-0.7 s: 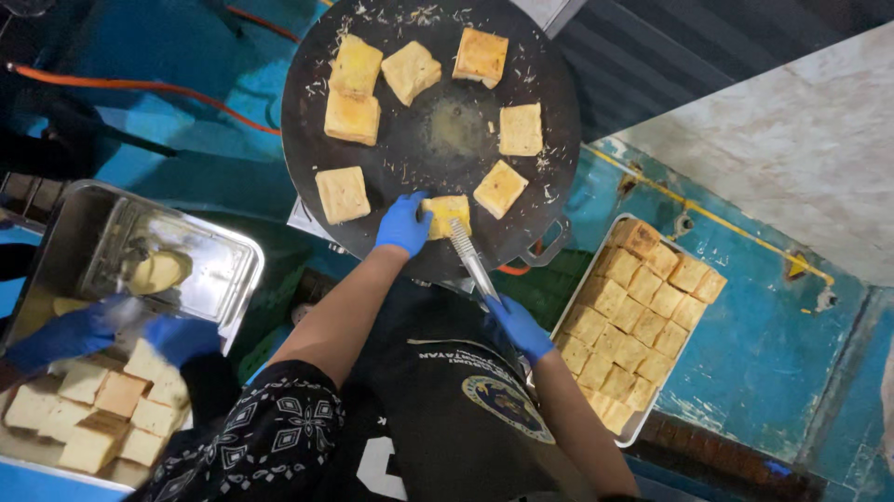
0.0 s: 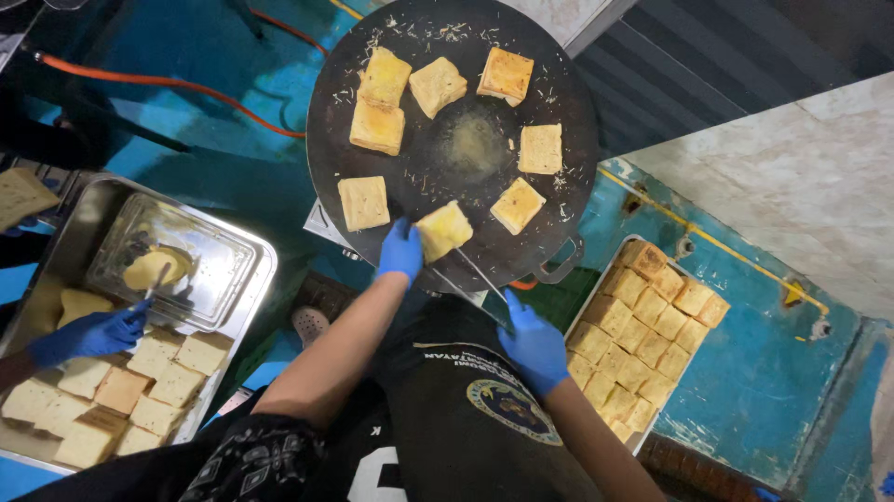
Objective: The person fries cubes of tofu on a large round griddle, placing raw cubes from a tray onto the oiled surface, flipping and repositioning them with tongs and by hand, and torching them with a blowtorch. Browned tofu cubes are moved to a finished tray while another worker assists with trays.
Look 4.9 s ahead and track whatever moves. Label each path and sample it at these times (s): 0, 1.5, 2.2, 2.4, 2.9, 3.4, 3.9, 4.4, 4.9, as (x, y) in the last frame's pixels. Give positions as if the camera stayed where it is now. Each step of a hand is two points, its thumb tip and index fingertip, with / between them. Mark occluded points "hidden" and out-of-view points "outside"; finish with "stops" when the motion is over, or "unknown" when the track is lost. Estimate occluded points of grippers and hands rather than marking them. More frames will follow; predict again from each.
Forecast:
metal tongs: (476, 287) (555, 249) (577, 244) (576, 220) (617, 182) (600, 147) (608, 203) (598, 194) (593, 123)
yellow-topped tofu cube: (517, 205) (542, 190) (527, 199) (543, 193) (547, 186) stops
pale tofu cube: (541, 149) (541, 149) (541, 149) (541, 149) (541, 149) (541, 128) (553, 176) (533, 161) (538, 159)
left hand: (416, 226)/(404, 214) (500, 186)/(508, 164) (490, 215)/(493, 189) (499, 207)/(499, 176) (526, 159)/(518, 133) (508, 146)/(502, 118) (514, 188)/(513, 168) (526, 189)/(511, 163) (538, 204)/(539, 185)
right hand: (500, 328)/(509, 287) (562, 293)/(578, 268) (586, 285)/(578, 287) (594, 253)/(584, 263) (648, 197)/(641, 205) (634, 174)/(629, 146) (664, 226)/(642, 193) (652, 227)/(634, 187) (608, 140)/(606, 153)

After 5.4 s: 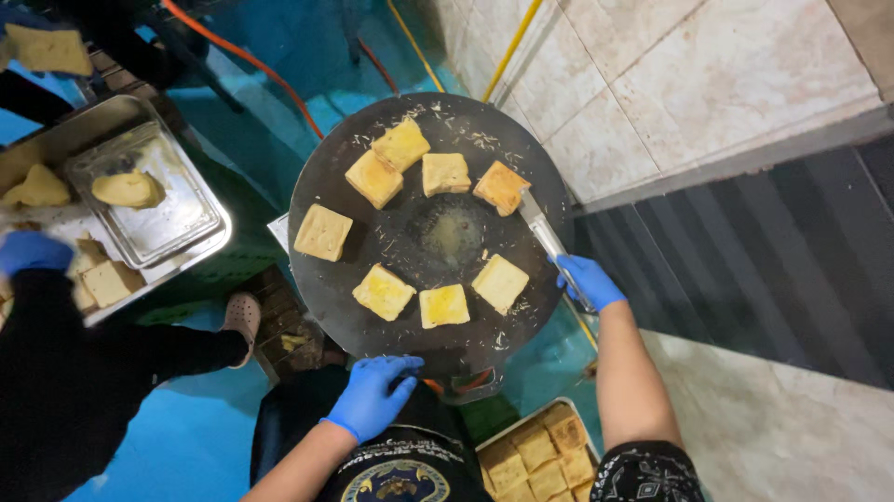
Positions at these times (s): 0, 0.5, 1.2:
metal tongs: (549, 238) (566, 215) (574, 253)
browned tofu cube: (501, 187) (524, 172) (514, 198)
right hand: (559, 259)/(550, 263) (577, 251)/(594, 231) (583, 298)/(604, 272)

